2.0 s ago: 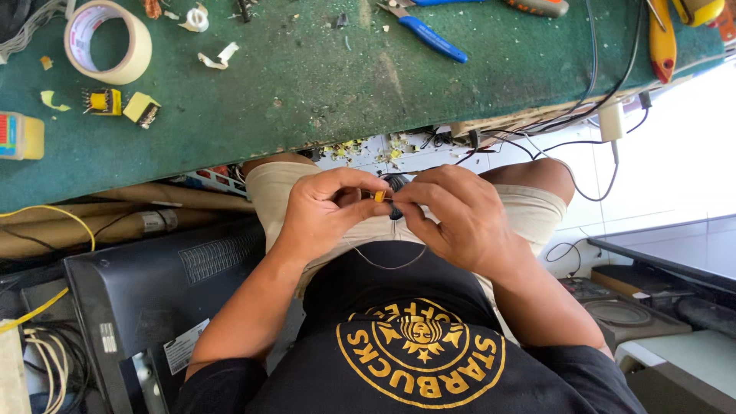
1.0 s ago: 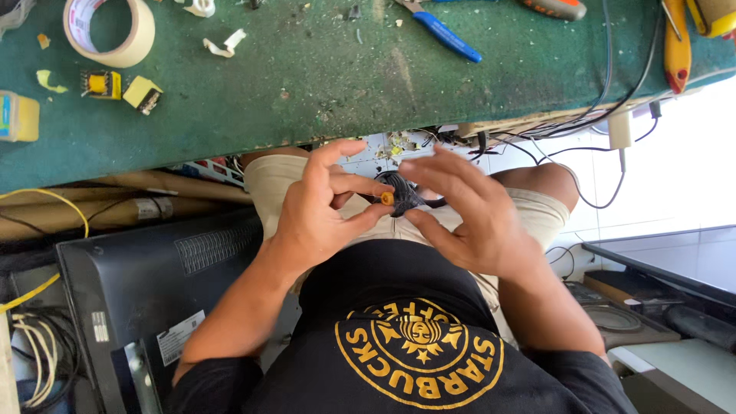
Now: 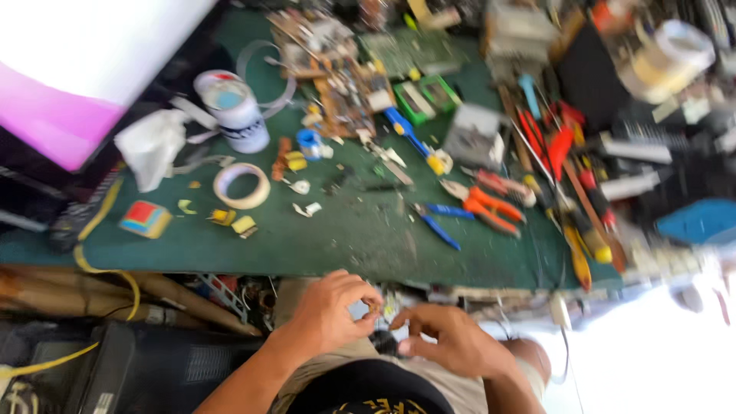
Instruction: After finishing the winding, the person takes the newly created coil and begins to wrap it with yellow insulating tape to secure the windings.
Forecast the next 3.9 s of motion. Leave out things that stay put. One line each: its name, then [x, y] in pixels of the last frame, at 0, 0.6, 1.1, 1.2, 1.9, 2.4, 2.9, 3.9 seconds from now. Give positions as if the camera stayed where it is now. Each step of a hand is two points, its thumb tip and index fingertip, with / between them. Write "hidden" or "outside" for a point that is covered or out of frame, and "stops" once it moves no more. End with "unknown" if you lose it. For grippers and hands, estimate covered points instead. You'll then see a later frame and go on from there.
small yellow toroid core: [376, 303] [359, 263] [394, 258] [398, 263] [399, 264] [394, 263] [400, 249] hidden
thin copper wire: [400, 297] [401, 252] [350, 196] [383, 207] [452, 220] [424, 240] [431, 260] [389, 230]
left hand: [375, 318]/[382, 306] [352, 263]/[360, 252] [396, 263]/[395, 251] [398, 269]/[396, 255] [404, 272]/[401, 258] [397, 273]/[396, 258] [404, 261]/[404, 244] [428, 263]/[435, 260]
right hand: [403, 345]/[410, 350] [510, 214]/[510, 203] [445, 268]/[443, 269] [416, 259]/[409, 252] [411, 266]/[406, 257] [418, 266]/[418, 251] [440, 260]/[439, 253] [412, 274]/[413, 249]

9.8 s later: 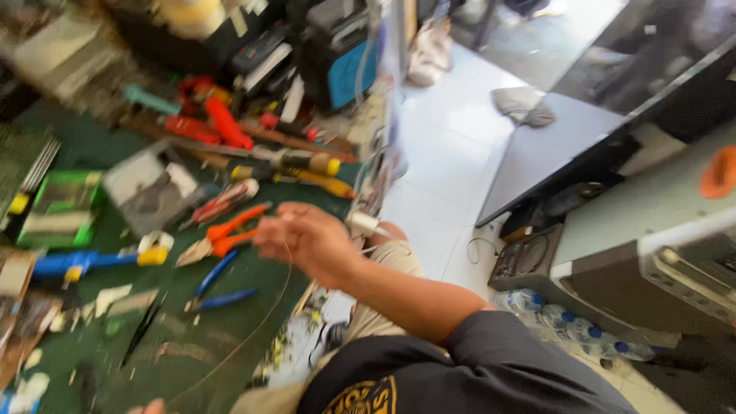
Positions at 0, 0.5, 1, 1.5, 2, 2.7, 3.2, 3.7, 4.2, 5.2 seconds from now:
small yellow toroid core: hidden [227, 367] [236, 364] [246, 366] [248, 366] [234, 371] [237, 387] [235, 392] [246, 395] [244, 389]
thin copper wire: [262, 322] [219, 289] [240, 314] [235, 309] [235, 315] [208, 324] [184, 345] [165, 343] [205, 340] [262, 355]
left hand: outside [232, 373]/[218, 364] [242, 372]/[229, 359] [249, 374]/[230, 360] [252, 375]/[229, 363] [242, 379]/[222, 373] [245, 383]/[227, 383] [243, 391]/[225, 382] [251, 394]/[235, 386] [248, 394]/[241, 383]
right hand: [286, 218]/[280, 212] [237, 363]/[225, 361] [237, 351]/[238, 361] [234, 357]/[238, 369] [237, 367]/[253, 370] [241, 374]/[233, 374] [226, 389]/[217, 385] [245, 398]/[249, 385] [261, 363]/[272, 363] [297, 290]/[309, 299]

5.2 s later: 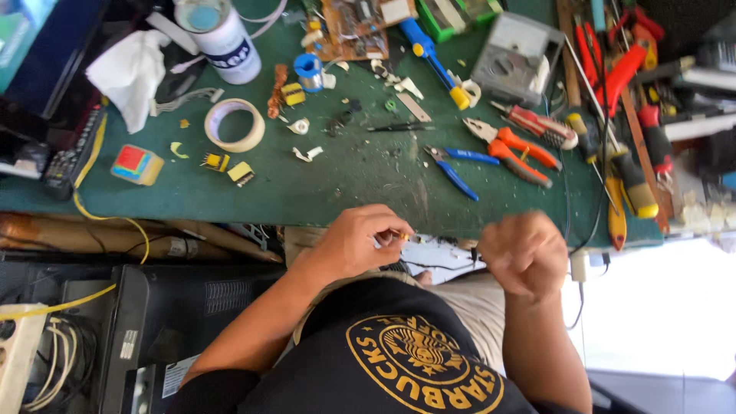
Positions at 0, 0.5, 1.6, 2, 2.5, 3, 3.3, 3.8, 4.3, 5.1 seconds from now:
small yellow toroid core: [405, 237] [407, 235] [402, 294] [397, 289] [405, 286] [399, 286] [405, 291] [402, 292] [378, 295] [395, 267]
thin copper wire: [443, 239] [426, 228] [415, 199] [451, 222] [473, 241] [477, 231] [407, 272] [407, 271] [398, 295] [477, 275]
left hand: [403, 243]/[408, 232] [407, 244]/[409, 234] [398, 299]/[400, 286] [397, 294]/[400, 281] [403, 290]/[404, 278] [398, 292]/[399, 280] [403, 295]/[404, 283] [404, 296]/[402, 286] [380, 297]/[382, 294] [391, 263]/[394, 273]
right hand: [528, 243]/[516, 256] [542, 266]/[527, 275] [421, 303]/[424, 296] [410, 294]/[407, 290] [412, 289]/[412, 282] [407, 294]/[411, 284] [412, 298]/[413, 292] [411, 296]/[417, 276] [439, 292]/[440, 301] [607, 274]/[619, 239]

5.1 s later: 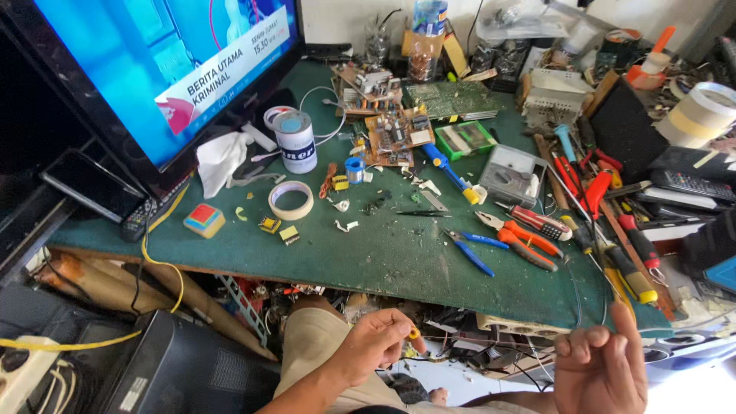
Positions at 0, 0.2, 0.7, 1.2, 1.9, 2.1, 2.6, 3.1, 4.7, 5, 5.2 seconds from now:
small yellow toroid core: [413, 334] [424, 345] [386, 286] [415, 310] [425, 322] [423, 324] [423, 322] hidden hidden hidden [417, 349]
thin copper wire: [495, 343] [495, 355] [408, 312] [430, 321] [487, 297] [486, 297] [440, 326] [414, 331] [460, 361] [452, 316] [446, 279]
left hand: [409, 329]/[412, 340] [419, 341]/[419, 336] [383, 294]/[387, 282] [413, 311]/[415, 301] [426, 329]/[417, 310] [425, 330]/[416, 310] [424, 328]/[419, 315] [428, 338]/[428, 328] [368, 305]/[369, 317] unknown
right hand: [619, 343]/[621, 308] [642, 358]/[658, 338] [504, 399]/[494, 379] [431, 332]/[435, 319] [424, 334]/[427, 328] [429, 335]/[431, 332] [430, 335]/[434, 327] [428, 345]/[438, 329] [572, 393]/[579, 393] [604, 407]/[609, 397] [461, 374]/[466, 358]

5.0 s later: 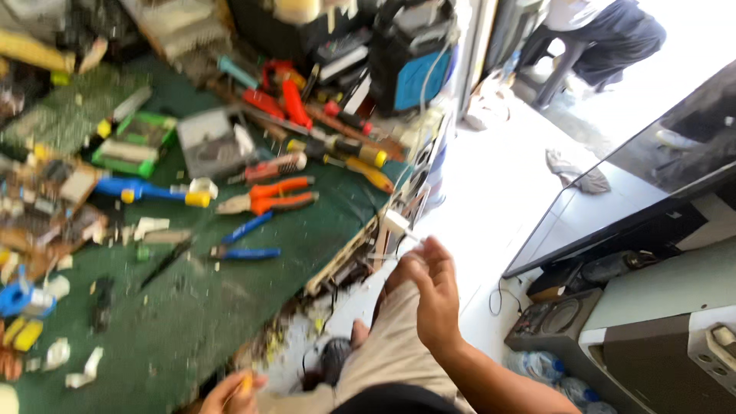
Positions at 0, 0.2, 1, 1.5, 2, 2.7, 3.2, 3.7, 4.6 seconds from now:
small yellow toroid core: hidden [276, 382] [266, 366] [269, 371] [263, 370] [245, 377] [257, 375] [266, 390] [226, 394]
thin copper wire: [279, 318] [233, 311] [280, 378] [275, 375] [255, 380] [258, 390] [266, 380] [273, 386] hidden
right hand: [409, 269]/[407, 258] [307, 382]/[298, 368] [271, 359]/[279, 369] [269, 368]/[272, 373] [272, 377]/[267, 373] [267, 397]/[257, 374] [272, 381]/[263, 365] [290, 364]/[291, 380] [408, 255]/[399, 231]

